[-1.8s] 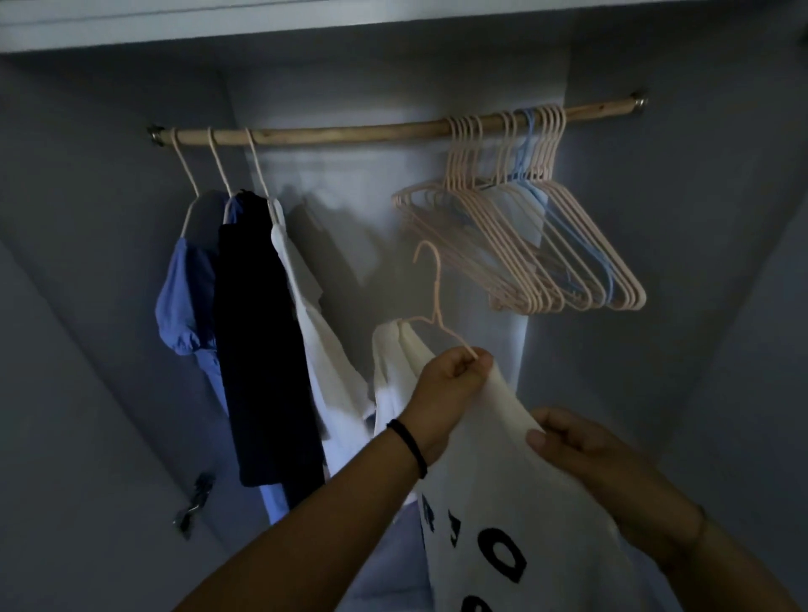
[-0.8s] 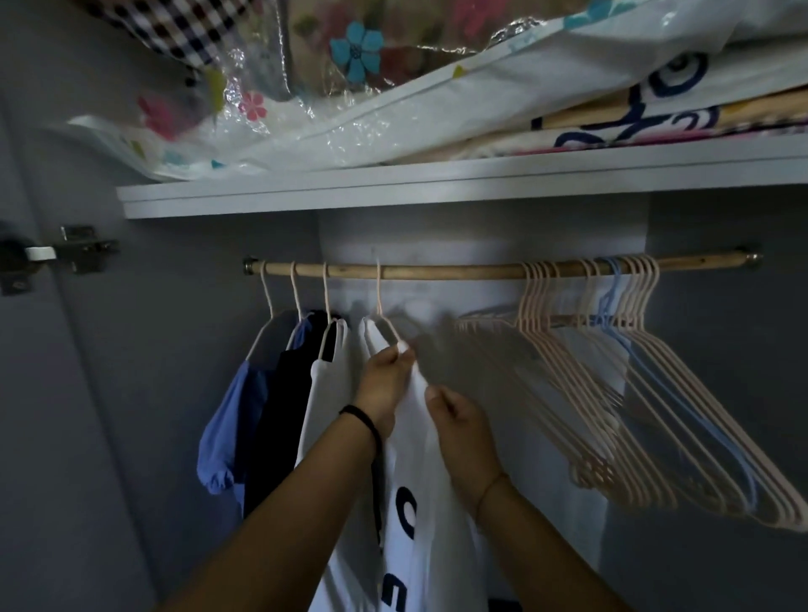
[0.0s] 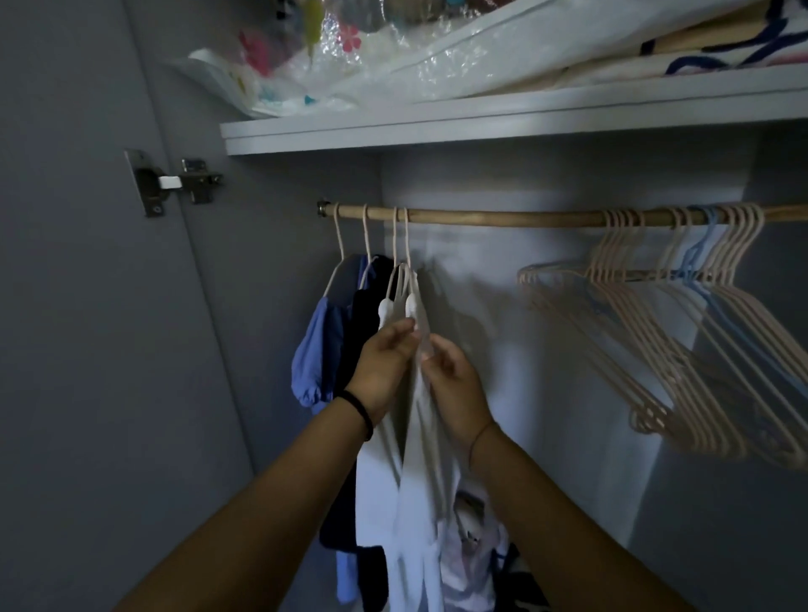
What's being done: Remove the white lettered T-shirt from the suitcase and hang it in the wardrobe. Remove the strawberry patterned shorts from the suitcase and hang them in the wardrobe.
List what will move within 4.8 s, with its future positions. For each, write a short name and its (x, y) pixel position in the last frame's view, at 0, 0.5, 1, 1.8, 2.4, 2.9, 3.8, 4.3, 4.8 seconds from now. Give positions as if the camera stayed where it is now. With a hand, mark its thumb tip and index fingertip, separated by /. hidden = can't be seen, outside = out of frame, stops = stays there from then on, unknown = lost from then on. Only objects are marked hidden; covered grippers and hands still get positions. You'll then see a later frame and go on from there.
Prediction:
white lettered T-shirt: (423, 473) (427, 389) stops
left hand: (418, 336)/(418, 326) (332, 527)/(330, 479) outside unknown
right hand: (421, 355)/(421, 341) (348, 446)/(356, 415) outside unknown

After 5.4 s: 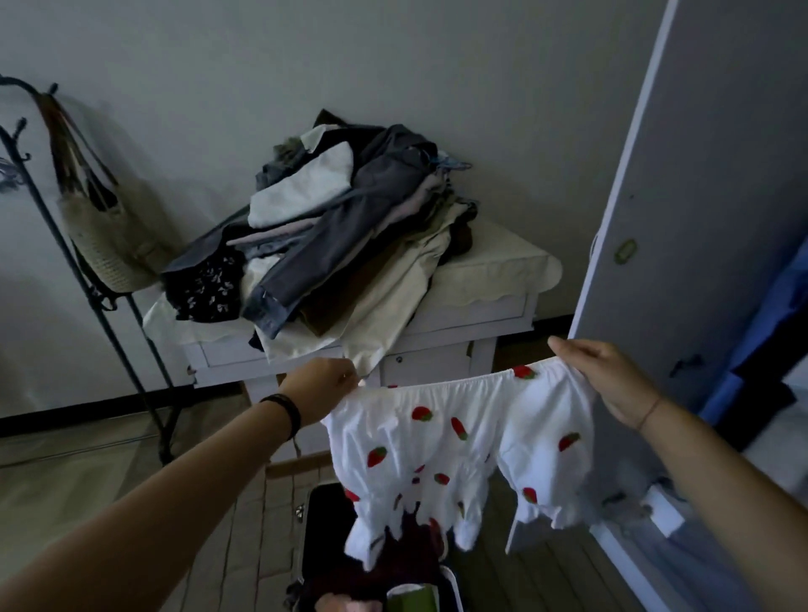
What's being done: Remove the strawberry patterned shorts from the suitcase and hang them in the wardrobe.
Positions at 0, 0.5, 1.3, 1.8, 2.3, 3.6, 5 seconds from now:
white strawberry patterned garment: (454, 448) (462, 435) (660, 424) outside outside outside outside
left hand: (360, 375)/(351, 383) (402, 358)/(394, 363) (649, 294)/(652, 323) outside outside outside outside
right hand: (545, 341)/(539, 349) (572, 339)/(566, 356) (773, 442)/(776, 434) outside outside outside outside

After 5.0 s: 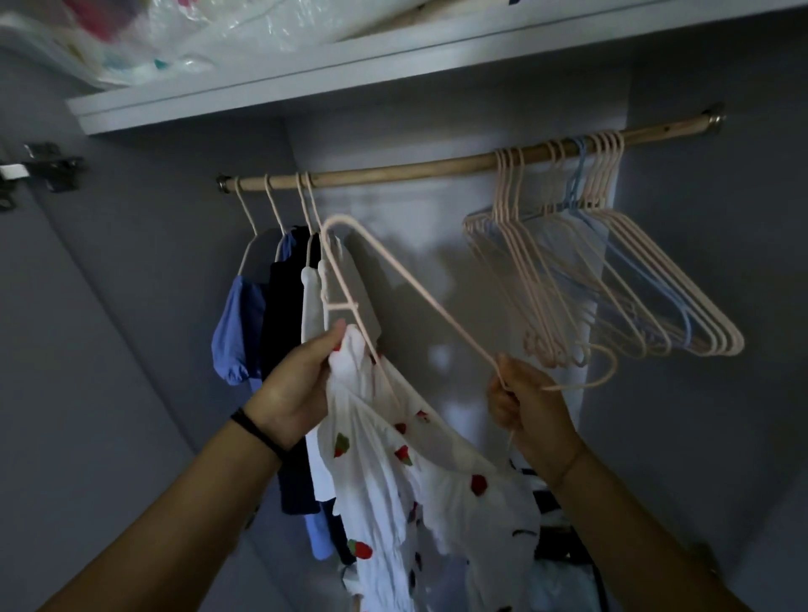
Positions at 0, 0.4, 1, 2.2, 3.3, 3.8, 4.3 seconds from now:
white strawberry patterned garment: (417, 480) (448, 504) (478, 527) (447, 507) (557, 582) (509, 502) (451, 399)
pale pink hanger: (511, 382) (520, 408) (476, 393) (421, 357) (497, 430) (441, 339) (382, 215)
left hand: (350, 325)/(377, 327) (303, 352)/(322, 357) (410, 385)/(389, 413) (332, 406)/(334, 425) (536, 443)/(547, 468) (474, 360)/(486, 361) (426, 262)/(435, 276)
right hand: (503, 353)/(505, 390) (506, 393)/(520, 427) (450, 390)/(459, 400) (500, 384)/(483, 376) (583, 478)/(567, 508) (509, 442)/(502, 439) (443, 316)/(434, 341)

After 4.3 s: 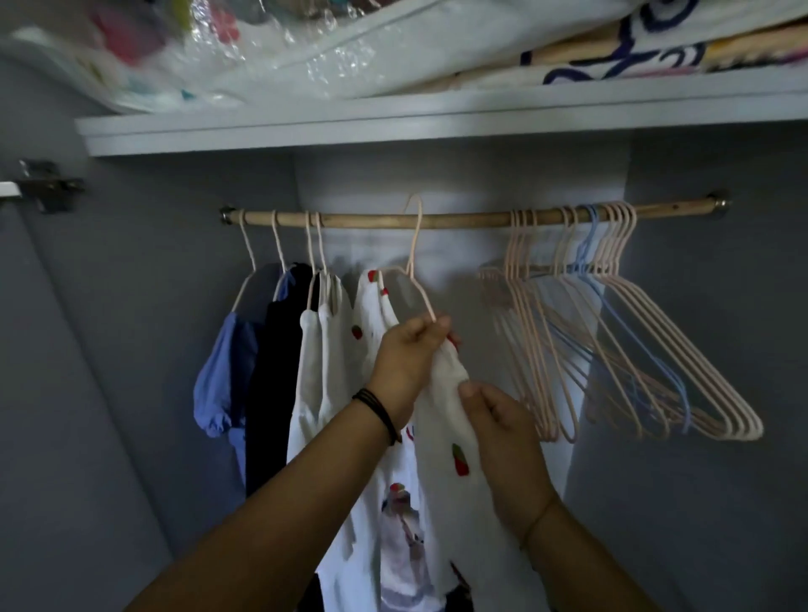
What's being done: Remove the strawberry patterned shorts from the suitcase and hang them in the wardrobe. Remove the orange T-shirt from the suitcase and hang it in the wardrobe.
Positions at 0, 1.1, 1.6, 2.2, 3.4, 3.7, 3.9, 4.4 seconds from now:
white strawberry patterned garment: (448, 461) (383, 465) (372, 395) stops
pale pink hanger: (410, 271) (347, 286) (353, 296) stops
left hand: (445, 320)/(454, 336) (348, 342)/(362, 339) outside/(270, 584) unknown
right hand: (464, 381)/(450, 406) (369, 375)/(362, 375) (293, 527)/(298, 500) unknown

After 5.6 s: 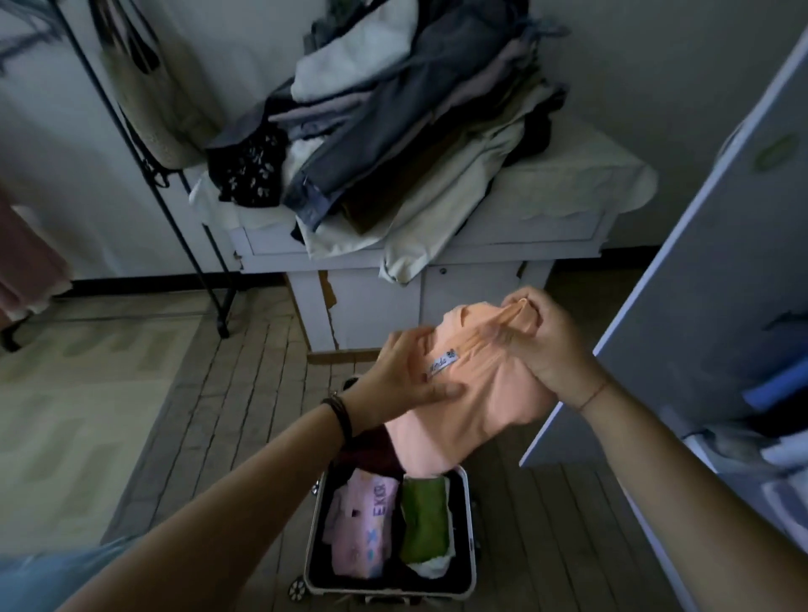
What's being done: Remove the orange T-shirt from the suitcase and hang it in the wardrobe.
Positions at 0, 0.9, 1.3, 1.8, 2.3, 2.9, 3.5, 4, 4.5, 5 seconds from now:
orange T-shirt: (470, 385) (650, 404) outside outside outside outside outside outside outside outside
left hand: (457, 389)/(436, 330) (752, 229)/(744, 248) outside outside outside outside outside outside outside outside
right hand: (476, 327)/(500, 313) (782, 398)/(730, 406) outside outside outside outside outside outside outside outside

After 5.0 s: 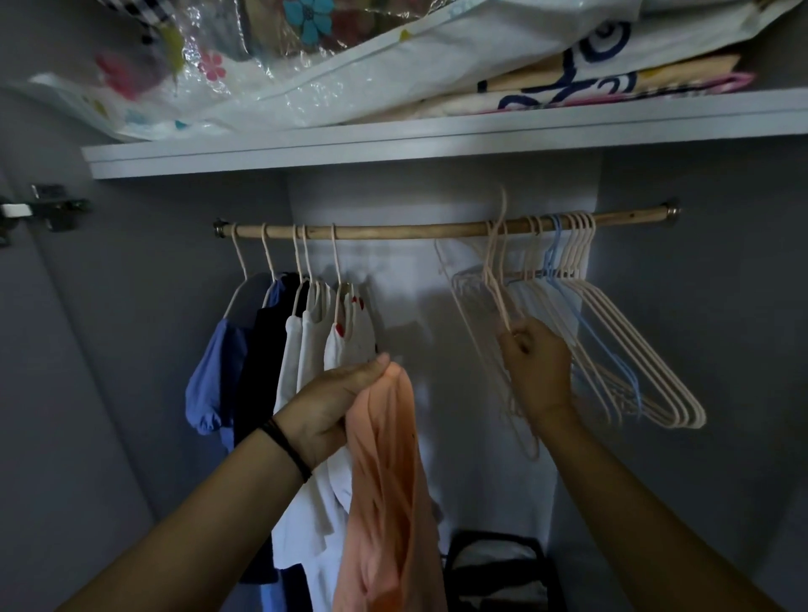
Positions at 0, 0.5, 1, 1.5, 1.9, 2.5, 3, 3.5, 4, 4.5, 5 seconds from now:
orange T-shirt: (389, 492) (392, 558) (412, 609) (414, 602) outside (432, 601) (463, 603) (473, 608) (433, 585) (423, 601) outside
pale pink hanger: (489, 268) (539, 422) (659, 419) (546, 526) (557, 528) (554, 519) (540, 477) (486, 380) (445, 379) (426, 377) (446, 382)
left hand: (391, 357)/(405, 373) (407, 373)/(416, 389) (423, 401)/(430, 413) (381, 355)/(398, 376) (314, 357)/(309, 377) (314, 358)/(319, 381) (324, 355)/(328, 378) (358, 392)/(359, 418) (312, 403)/(321, 412) (288, 444)/(285, 468) (262, 484)/(272, 452)
right hand: (503, 331)/(506, 348) (533, 413)/(527, 444) (674, 369)/(623, 420) (550, 477)/(528, 536) (541, 486)/(563, 553) (541, 491)/(569, 548) (516, 452)/(558, 509) (459, 359)/(478, 410) (470, 377)/(469, 408) (457, 368)/(465, 403) (474, 372)/(481, 407)

